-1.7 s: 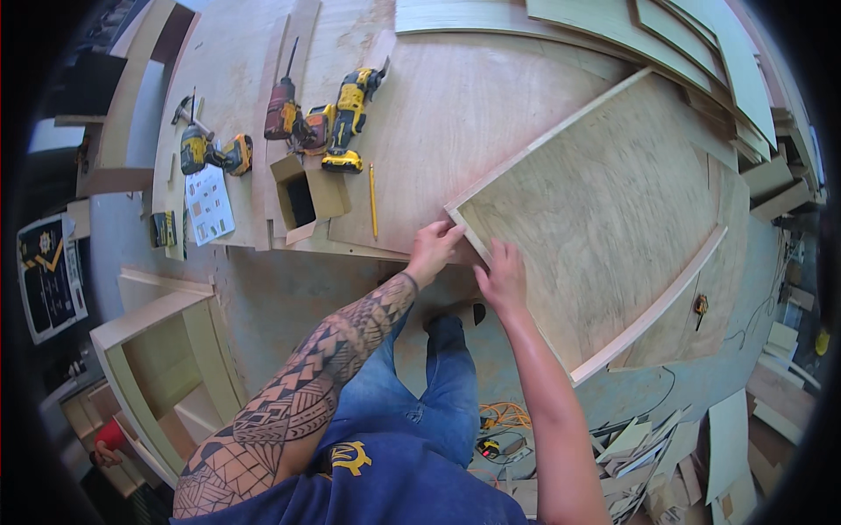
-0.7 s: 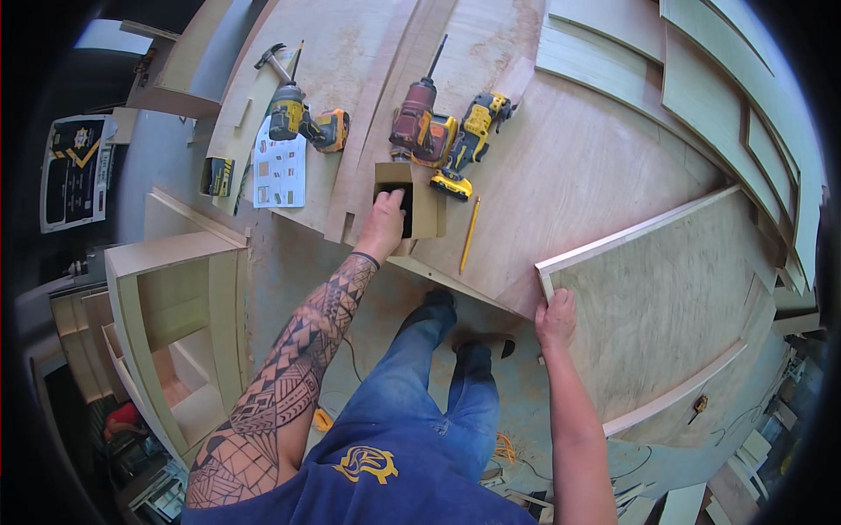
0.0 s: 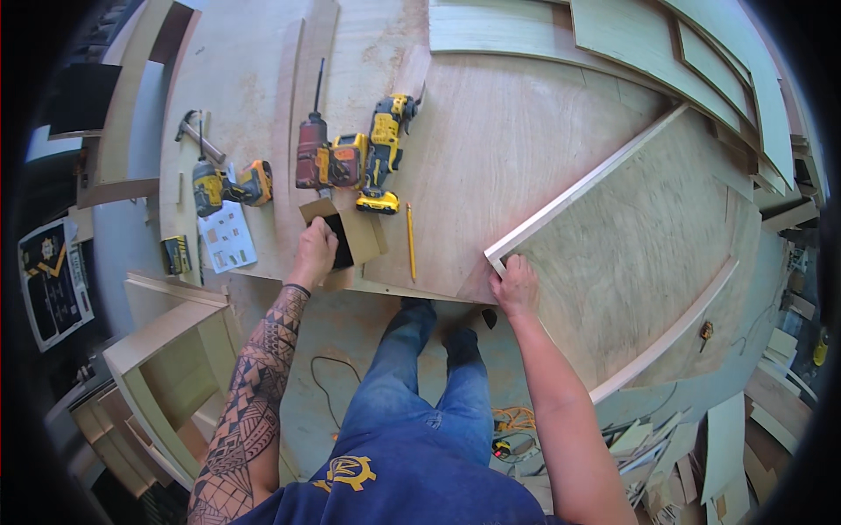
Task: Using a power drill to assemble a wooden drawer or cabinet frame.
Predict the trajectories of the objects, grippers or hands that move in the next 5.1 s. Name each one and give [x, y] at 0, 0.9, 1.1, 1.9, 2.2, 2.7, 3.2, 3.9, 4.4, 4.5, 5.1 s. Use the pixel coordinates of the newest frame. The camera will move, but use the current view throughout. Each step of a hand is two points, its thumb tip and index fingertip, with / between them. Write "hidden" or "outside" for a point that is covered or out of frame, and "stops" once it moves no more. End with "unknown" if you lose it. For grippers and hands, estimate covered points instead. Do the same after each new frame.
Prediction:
red and yellow cordless impact driver: [323, 160] [323, 160] [323, 160] [323, 160] [331, 157] [319, 162] [395, 192] stops
small dark screw: hidden [334, 54] [336, 56] [337, 56] [335, 49] [445, 79] [494, 245] stops
left hand: [332, 233]/[328, 230] [339, 54]/[336, 62] [338, 54]/[336, 62] [303, 149]/[308, 128] [355, 170]/[348, 149] [315, 143]/[338, 141] [410, 195]/[407, 205] stops

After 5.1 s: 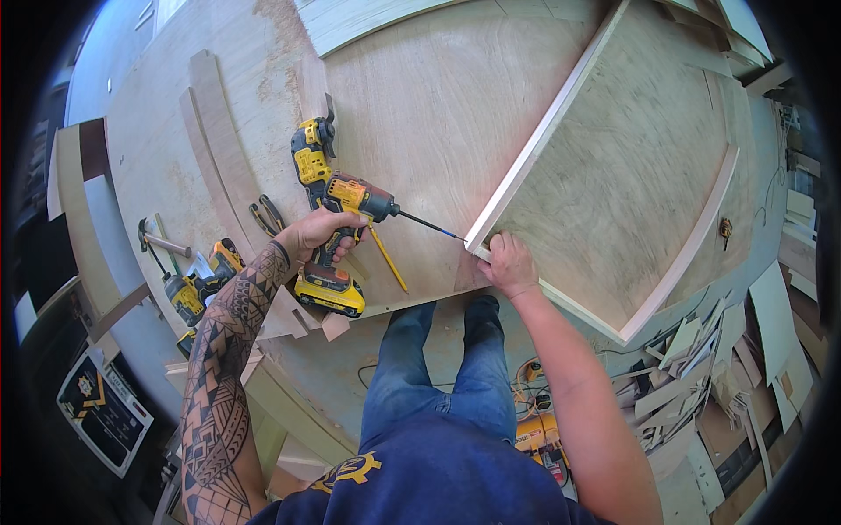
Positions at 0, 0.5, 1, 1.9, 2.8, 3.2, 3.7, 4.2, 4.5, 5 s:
red and yellow cordless impact driver: [343, 230] [349, 229] [354, 230] [328, 344] [406, 443] [422, 445] [488, 438] [532, 424] [542, 404] [553, 373]
plywood panel with wooden frame edges: [618, 177] [618, 178] [618, 178] [620, 169] [588, 132] [588, 132] [588, 132] [588, 132] [588, 132] [601, 126]
small dark screw: hidden hidden hidden hidden hidden [329, 275] [485, 354] [528, 355] [516, 348] [504, 317]
left hand: [365, 221]/[362, 234] [372, 219]/[367, 234] [380, 220]/[375, 235] [340, 331]/[345, 330] [409, 430]/[411, 433] [425, 437]/[424, 433] [503, 434]/[491, 428] [536, 421]/[535, 412] [538, 404]/[543, 392] [544, 374]/[549, 362]
right hand: [485, 263]/[495, 247] [483, 262]/[493, 247] [481, 263]/[491, 247] [482, 249]/[493, 237] [321, 272]/[324, 269] [337, 286]/[331, 274] [485, 347]/[482, 349] [525, 350]/[522, 353] [515, 344]/[517, 348] [509, 254]/[486, 264]

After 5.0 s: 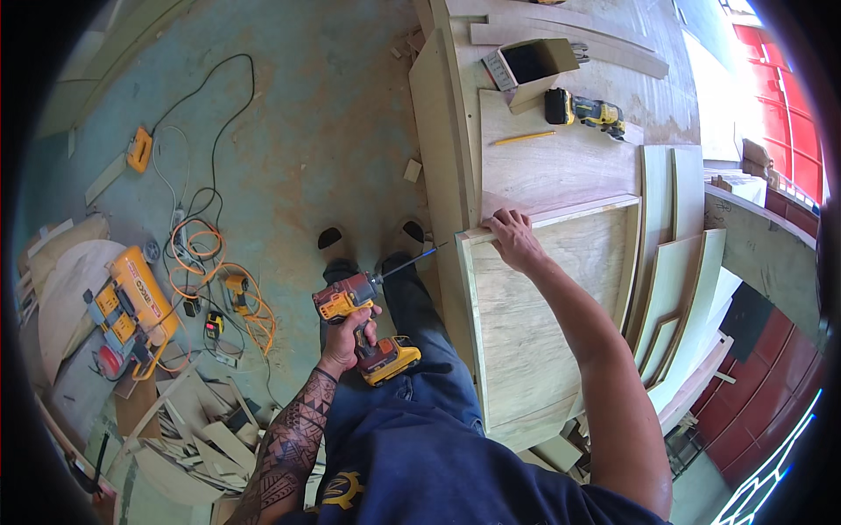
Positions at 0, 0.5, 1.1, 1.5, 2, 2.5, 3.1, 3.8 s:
red and yellow cordless impact driver: [357, 320] [365, 317] [361, 314] [362, 313] [362, 314] [365, 313] [372, 309] [221, 313]
left hand: [364, 309]/[373, 311] [372, 306]/[381, 311] [370, 303]/[379, 308] [371, 302]/[380, 307] [370, 302]/[376, 312] [374, 300]/[379, 310] [378, 294]/[386, 307] [230, 302]/[234, 313]
right hand: [492, 244]/[483, 224] [497, 238]/[482, 225] [498, 240]/[483, 227] [498, 241]/[483, 227] [498, 245]/[481, 228] [497, 248]/[477, 230] [495, 247]/[477, 229] [438, 248]/[450, 223]

